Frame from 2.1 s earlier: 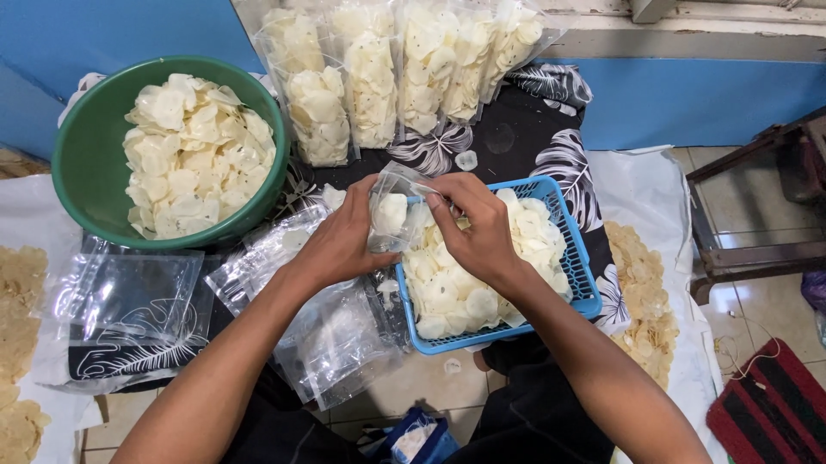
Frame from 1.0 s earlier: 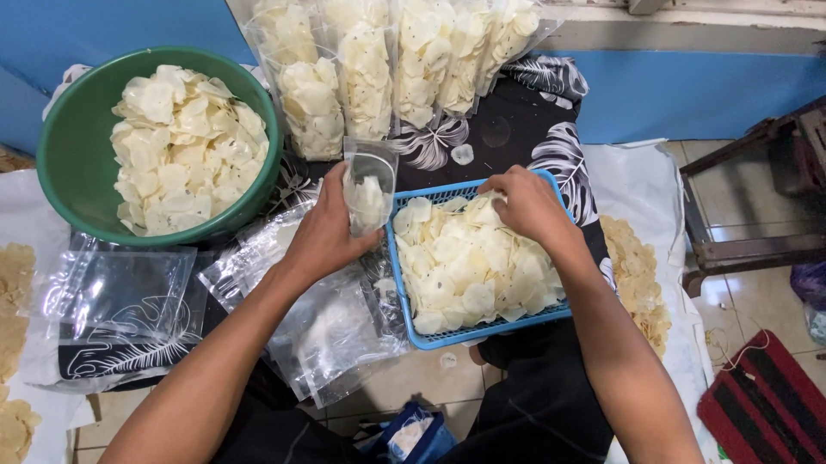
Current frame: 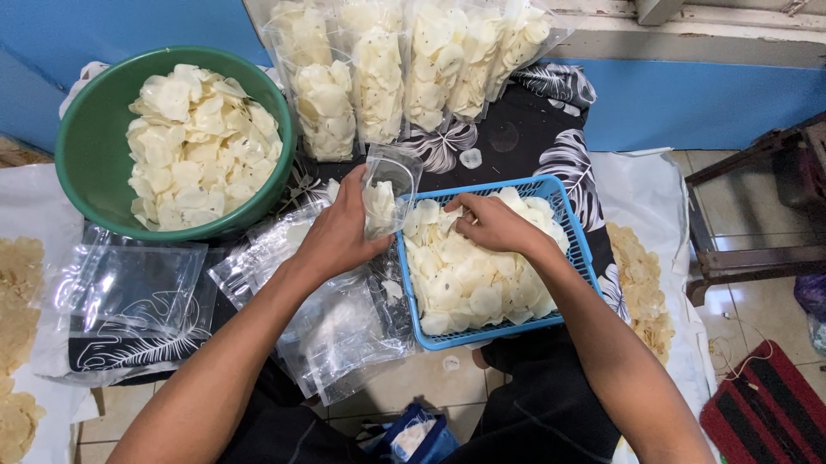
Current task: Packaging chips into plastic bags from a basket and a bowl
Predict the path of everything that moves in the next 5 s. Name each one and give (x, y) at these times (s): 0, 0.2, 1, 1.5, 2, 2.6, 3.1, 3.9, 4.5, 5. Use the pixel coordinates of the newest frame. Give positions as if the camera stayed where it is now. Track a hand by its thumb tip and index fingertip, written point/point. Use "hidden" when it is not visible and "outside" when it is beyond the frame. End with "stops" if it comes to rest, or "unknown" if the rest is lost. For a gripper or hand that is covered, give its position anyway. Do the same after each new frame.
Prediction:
clear plastic pouch partly filled with chips: (387, 195) (387, 195) (398, 196) (399, 199) (396, 198) (395, 197) (396, 196) (397, 196) (418, 198) (369, 206)
small bunch of pale chips: (453, 219) (452, 217) (419, 189) (406, 199) (389, 204) hidden hidden hidden hidden hidden
small bunch of pale chips: hidden hidden hidden hidden hidden (434, 196) (427, 224) (423, 180) (413, 198) hidden
left hand: (388, 235)/(366, 168) (386, 236)/(366, 168) (386, 238)/(378, 171) (388, 238)/(380, 171) (385, 235)/(374, 168) (384, 236)/(374, 170) (383, 236)/(374, 169) (387, 237)/(377, 170) (406, 242)/(392, 176) (382, 251)/(338, 190)
right hand: (461, 225)/(452, 212) (455, 217)/(449, 209) (449, 190)/(422, 165) (443, 190)/(419, 173) (459, 182)/(447, 171) (444, 202)/(444, 190) (418, 226)/(424, 224) (437, 183)/(433, 174) (437, 189)/(441, 178) unknown

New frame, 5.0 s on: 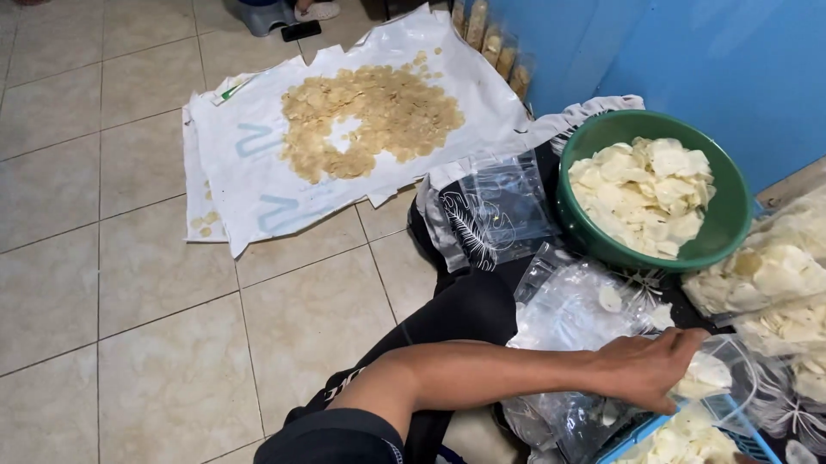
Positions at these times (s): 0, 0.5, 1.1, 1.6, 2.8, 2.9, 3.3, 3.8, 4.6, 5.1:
clear plastic pouch partly filled with chips: (710, 376) (731, 389) (712, 355) (729, 388) (744, 390) (744, 375) (729, 374) (730, 378) (729, 384) (731, 387)
small bunch of pale chips: hidden hidden (737, 443) outside (739, 386) (741, 371) hidden hidden hidden hidden
left hand: (668, 409)/(696, 335) (679, 409)/(717, 357) (667, 370)/(708, 319) (676, 390)/(736, 354) (691, 393)/(748, 349) (698, 386)/(752, 336) (677, 385)/(727, 342) (684, 400)/(733, 343) (680, 399)/(731, 348) (682, 403)/(734, 352)

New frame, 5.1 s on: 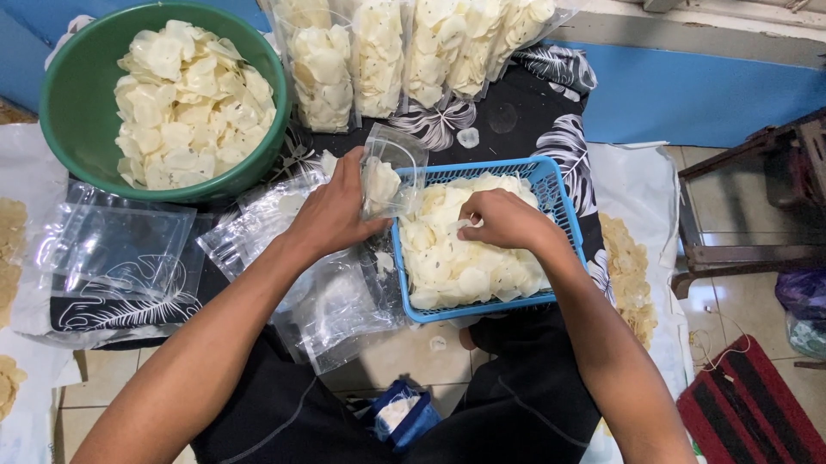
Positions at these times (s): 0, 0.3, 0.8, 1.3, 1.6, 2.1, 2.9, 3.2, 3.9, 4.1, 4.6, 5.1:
small bunch of pale chips: (465, 227) (470, 222) (436, 161) (421, 172) (424, 167) (402, 190) hidden hidden hidden hidden hidden hidden
right hand: (466, 232)/(468, 223) (473, 229)/(481, 228) (446, 165)/(446, 158) (435, 162)/(426, 145) (425, 172)/(431, 125) (414, 168)/(407, 162) (497, 201)/(493, 188) (501, 204)/(502, 192) (510, 186)/(501, 178) (501, 192)/(500, 189) (498, 201)/(491, 194) (515, 208)/(498, 206)

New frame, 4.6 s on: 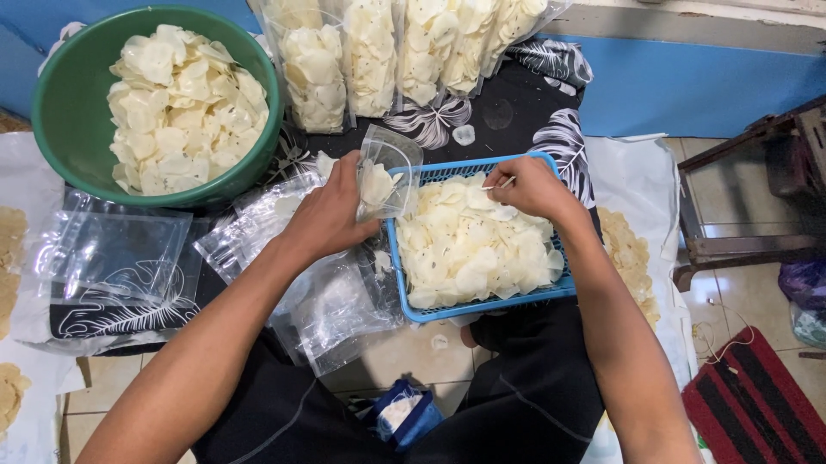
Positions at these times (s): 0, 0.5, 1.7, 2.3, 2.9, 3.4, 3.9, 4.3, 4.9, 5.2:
small bunch of pale chips: (492, 188) (501, 200) (411, 172) (387, 171) (377, 159) (380, 162) (388, 163) hidden hidden hidden
small bunch of pale chips: hidden hidden hidden hidden hidden (459, 198) (457, 154) (394, 163) (385, 169) hidden
left hand: (371, 220)/(359, 160) (370, 220)/(360, 162) (372, 222)/(362, 162) (381, 215)/(355, 150) (366, 214)/(350, 153) (367, 216)/(352, 156) (373, 219)/(359, 159) (371, 220)/(361, 161) (381, 223)/(359, 151) (393, 230)/(360, 143)
right hand: (497, 196)/(489, 189) (514, 202)/(497, 200) (433, 153)/(418, 149) (473, 136)/(469, 126) (486, 275)/(448, 200) (472, 208)/(466, 197) (461, 145)/(466, 134) (413, 171)/(412, 147) (401, 173)/(403, 170) (380, 230)/(386, 203)

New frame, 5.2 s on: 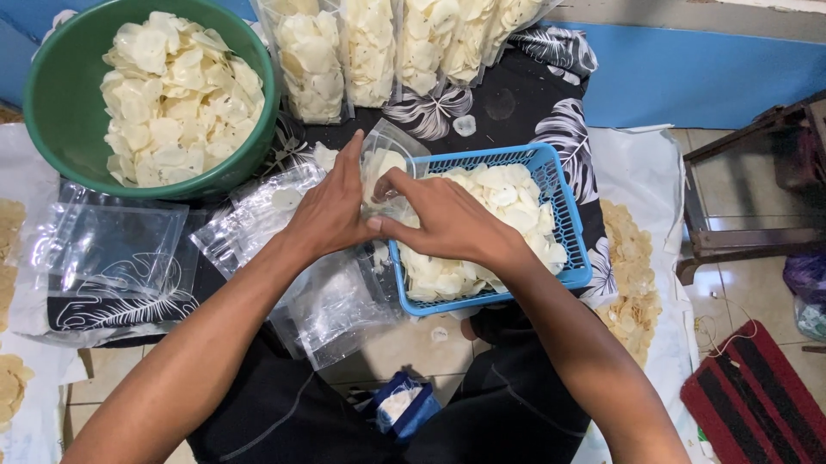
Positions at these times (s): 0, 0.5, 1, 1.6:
left hand: (392, 225)/(358, 135) (388, 215)/(363, 135) (393, 231)/(369, 134) (386, 234)/(375, 141)
right hand: (378, 224)/(384, 196) (387, 213)/(388, 177) (385, 237)/(389, 219) (384, 249)/(408, 205)

